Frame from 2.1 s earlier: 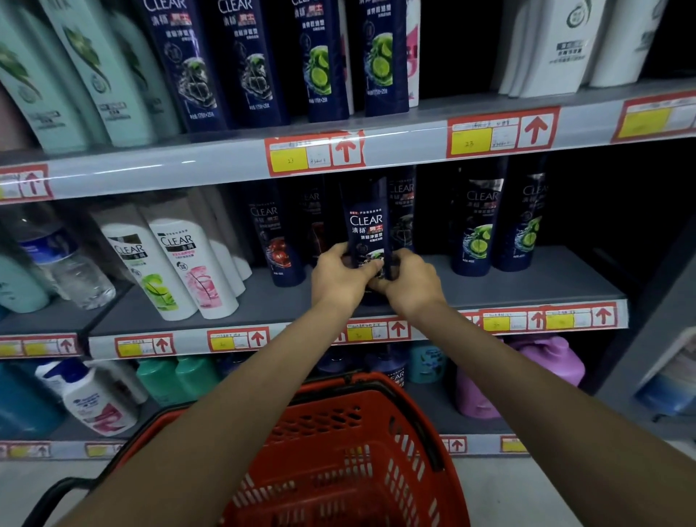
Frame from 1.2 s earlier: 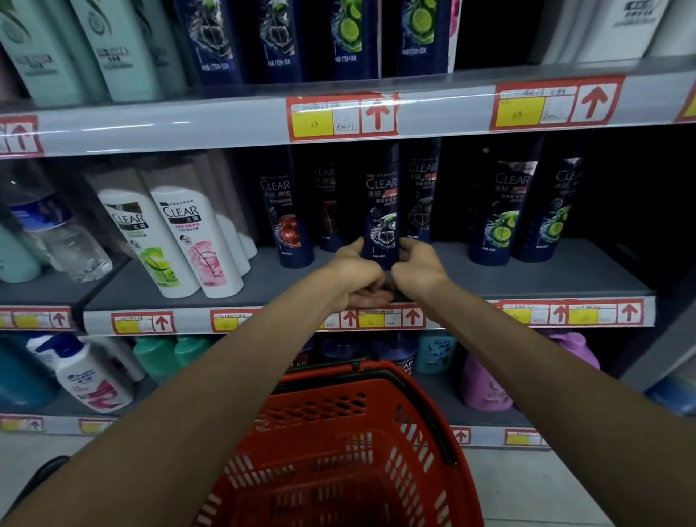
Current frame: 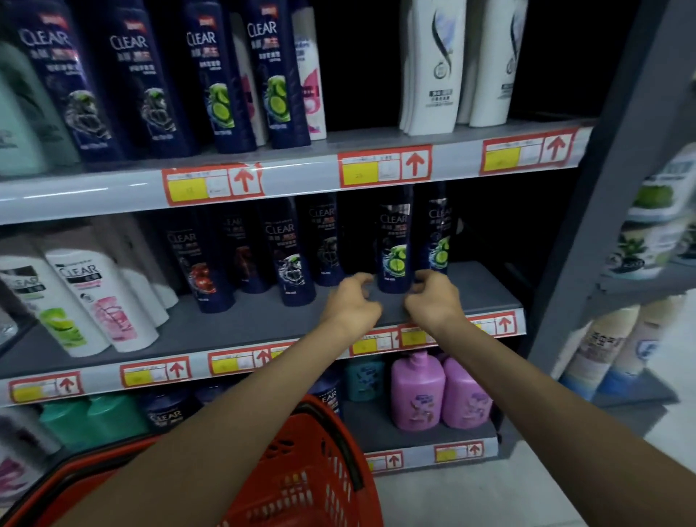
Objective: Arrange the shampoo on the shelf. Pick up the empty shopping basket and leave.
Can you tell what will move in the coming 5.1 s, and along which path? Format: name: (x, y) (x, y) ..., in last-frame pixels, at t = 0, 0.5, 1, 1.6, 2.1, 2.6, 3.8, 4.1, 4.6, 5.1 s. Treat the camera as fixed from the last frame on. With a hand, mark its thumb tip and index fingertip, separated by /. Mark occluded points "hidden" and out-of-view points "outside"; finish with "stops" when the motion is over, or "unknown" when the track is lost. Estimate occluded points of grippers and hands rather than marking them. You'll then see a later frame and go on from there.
left hand: (372, 305)/(372, 277) (383, 306)/(375, 268) (379, 304)/(369, 265) (411, 298)/(405, 267) (409, 293)/(413, 263) (391, 273)/(367, 264) (231, 344)/(224, 279) (29, 432)/(57, 297) outside outside/(35, 499)
right hand: (412, 301)/(407, 284) (399, 300)/(399, 282) (395, 295)/(395, 277) (447, 288)/(449, 273) (430, 268)/(445, 256) (420, 265)/(443, 260) (315, 349)/(362, 293) (209, 385)/(299, 255) (149, 489)/(234, 316) outside/(288, 451)

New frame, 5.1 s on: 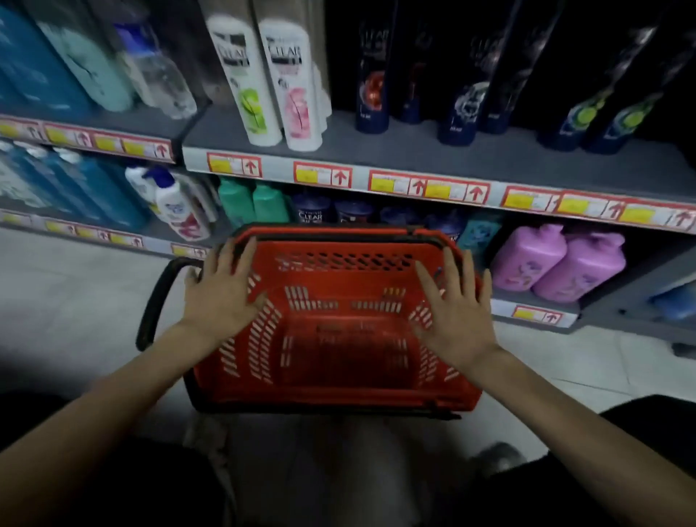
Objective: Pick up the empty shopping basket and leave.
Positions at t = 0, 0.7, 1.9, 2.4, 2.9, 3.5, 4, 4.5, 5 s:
red shopping basket with black handles: (339, 328) (347, 378) outside hidden hidden hidden hidden hidden outside
left hand: (265, 299)/(248, 242) (228, 290)/(205, 273) unknown
right hand: (412, 328)/(425, 267) (469, 303)/(476, 291) unknown

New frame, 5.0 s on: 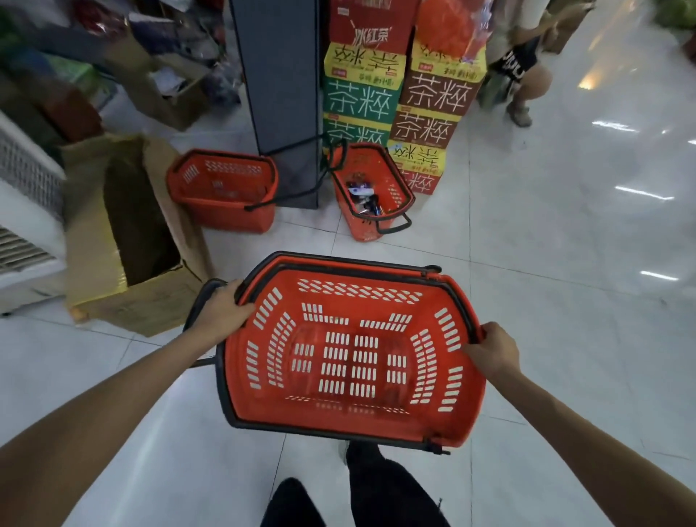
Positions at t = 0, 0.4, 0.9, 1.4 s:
red shopping basket with black handles: (350, 355) (355, 266) (347, 227) (339, 160)
left hand: (262, 304)/(255, 284) (279, 231)/(271, 219) (290, 199)/(284, 197) (285, 138)/(268, 118)
right hand: (462, 345)/(475, 337) (441, 251)/(454, 248) (424, 223)/(434, 222) (418, 173)/(426, 178)

